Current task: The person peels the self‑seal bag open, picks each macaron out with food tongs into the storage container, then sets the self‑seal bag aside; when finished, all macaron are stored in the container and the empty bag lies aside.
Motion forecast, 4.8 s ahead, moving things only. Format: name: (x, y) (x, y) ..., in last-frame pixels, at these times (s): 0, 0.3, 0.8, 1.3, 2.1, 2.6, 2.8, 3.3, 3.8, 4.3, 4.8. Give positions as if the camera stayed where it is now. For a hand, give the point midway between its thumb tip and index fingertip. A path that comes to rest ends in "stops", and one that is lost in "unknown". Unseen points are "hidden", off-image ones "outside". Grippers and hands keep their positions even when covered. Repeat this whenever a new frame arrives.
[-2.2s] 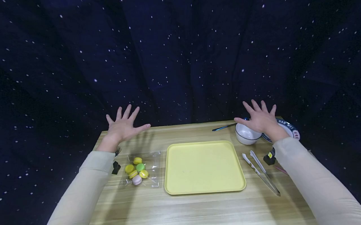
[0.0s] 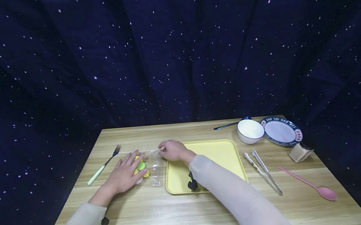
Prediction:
right hand: (156, 149) (156, 151) (155, 151) (157, 151) (157, 152) (154, 157) (155, 158) (161, 159) (158, 163) (160, 164) (156, 169)

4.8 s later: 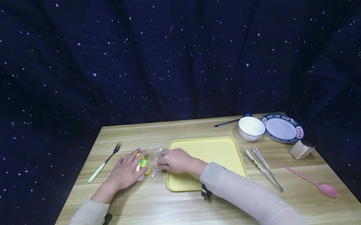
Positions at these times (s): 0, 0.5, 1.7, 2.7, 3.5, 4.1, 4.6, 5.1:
right hand: (157, 167) (165, 165) (161, 158) (158, 157) (169, 153) (233, 148) (258, 167) (263, 166)

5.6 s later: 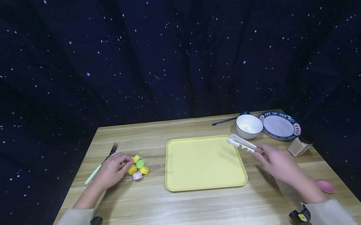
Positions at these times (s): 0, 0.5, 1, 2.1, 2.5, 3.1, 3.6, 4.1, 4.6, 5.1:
white-tipped food tongs: (252, 148) (205, 148) (180, 155) (162, 163) (163, 161) (172, 156) (201, 148) (242, 144) (244, 147) (244, 147)
yellow macaron: (144, 170) (144, 170) (144, 170) (144, 170) (144, 169) (151, 162) (179, 149) (219, 142) (222, 144) (220, 150)
right hand: (248, 149) (203, 147) (177, 154) (163, 161) (163, 159) (171, 156) (199, 147) (237, 143) (240, 146) (238, 146)

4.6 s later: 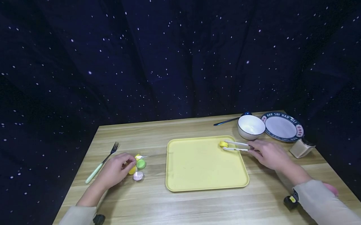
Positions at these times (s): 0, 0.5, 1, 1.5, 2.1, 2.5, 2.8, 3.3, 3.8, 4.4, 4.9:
white-tipped food tongs: (246, 148) (246, 148) (219, 148) (190, 153) (168, 158) (161, 159) (159, 160) (161, 159) (171, 158) (204, 151) (227, 149)
green macaron: (141, 164) (141, 164) (141, 164) (141, 164) (141, 164) (141, 164) (141, 163) (143, 162) (152, 161) (183, 151) (206, 148)
right hand: (242, 146) (240, 147) (216, 147) (187, 152) (166, 156) (161, 159) (157, 160) (159, 158) (170, 157) (200, 150) (222, 149)

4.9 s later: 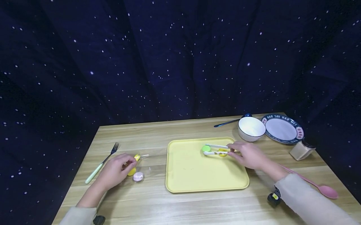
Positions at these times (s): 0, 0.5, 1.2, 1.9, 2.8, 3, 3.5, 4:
white-tipped food tongs: (227, 150) (231, 151) (224, 147) (182, 156) (162, 165) (159, 166) (160, 165) (157, 166)
right hand: (222, 150) (225, 150) (218, 146) (180, 155) (160, 162) (159, 164) stops

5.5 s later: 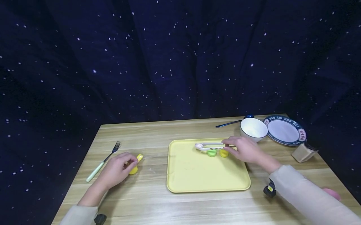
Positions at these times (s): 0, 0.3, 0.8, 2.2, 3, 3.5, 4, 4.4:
white-tipped food tongs: (223, 146) (223, 148) (224, 152) (173, 158) (164, 159) (162, 158) (167, 158) (183, 155)
pink macaron: (199, 146) (199, 150) (200, 155) (200, 155) (200, 155) (200, 155) (200, 155) hidden
yellow macaron: (139, 157) (139, 157) (139, 157) (139, 157) (139, 157) (142, 160) (146, 161) (160, 157)
right hand: (218, 145) (218, 147) (220, 150) (170, 157) (162, 158) (161, 159) (165, 157) (181, 154)

